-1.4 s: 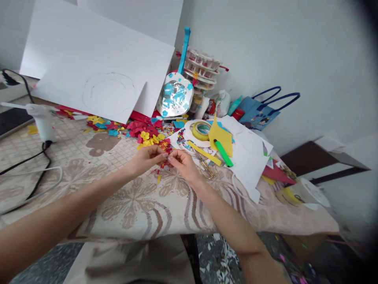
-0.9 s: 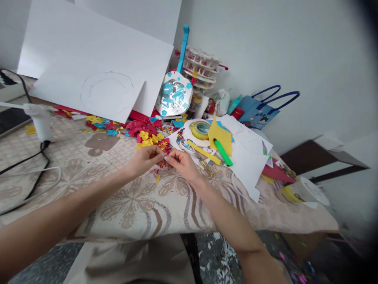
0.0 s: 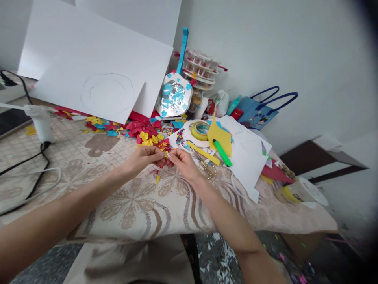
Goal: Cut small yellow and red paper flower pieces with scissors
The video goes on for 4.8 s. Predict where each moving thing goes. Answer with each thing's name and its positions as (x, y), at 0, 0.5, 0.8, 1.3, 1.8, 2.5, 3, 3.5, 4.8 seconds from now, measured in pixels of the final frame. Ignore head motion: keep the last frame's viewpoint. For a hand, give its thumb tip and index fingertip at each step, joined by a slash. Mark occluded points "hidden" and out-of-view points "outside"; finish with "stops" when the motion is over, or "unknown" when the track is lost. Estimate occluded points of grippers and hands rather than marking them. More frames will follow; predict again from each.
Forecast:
left hand: (166, 155)/(163, 160) (165, 152)/(164, 155) (163, 154)/(166, 151) (167, 158)/(164, 158) (166, 155)/(164, 158) (169, 159)/(163, 161) (168, 156)/(164, 158) (169, 160)/(165, 163) (165, 154)/(162, 160)
right hand: (168, 155)/(169, 160) (172, 156)/(168, 157) (175, 155)/(168, 155) (168, 157)/(169, 157) (167, 158)/(169, 158) (169, 156)/(169, 158) (168, 158)/(169, 158) stops

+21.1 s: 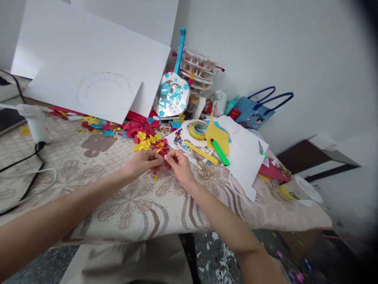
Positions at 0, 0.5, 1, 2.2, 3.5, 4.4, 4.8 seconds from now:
small yellow paper piece: (164, 158) (167, 156) (162, 152) (164, 155) (159, 146) stops
gold-handled scissors: (201, 166) (201, 166) (200, 162) (176, 150) (168, 163) stops
left hand: (166, 161)/(163, 164) (166, 157)/(161, 162) (165, 155)/(160, 158) (165, 157)/(163, 161) (160, 149)/(158, 152) (162, 151)/(159, 154) (162, 151)/(159, 154)
right hand: (167, 155)/(167, 160) (168, 153)/(166, 159) (203, 167)/(206, 165) (166, 154)/(167, 157) (164, 166)/(171, 175) (162, 168)/(171, 176) (162, 169)/(171, 177)

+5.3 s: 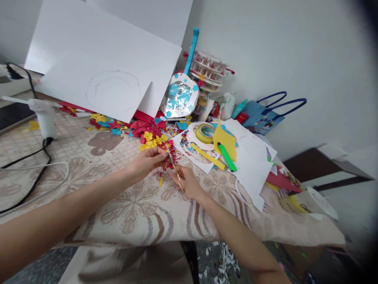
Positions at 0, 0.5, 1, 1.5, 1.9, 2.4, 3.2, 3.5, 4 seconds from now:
small yellow paper piece: (168, 151) (168, 152) (166, 153) (166, 160) stops
left hand: (170, 154)/(167, 157) (170, 154)/(166, 157) (169, 155)/(166, 158) (168, 162)/(166, 160) (169, 163)/(166, 163) (170, 163)/(166, 163) stops
right hand: (168, 171)/(176, 180) (168, 172)/(175, 182) (171, 174)/(177, 183) (173, 180)/(176, 187) (172, 181)/(178, 188) (174, 181)/(182, 189) stops

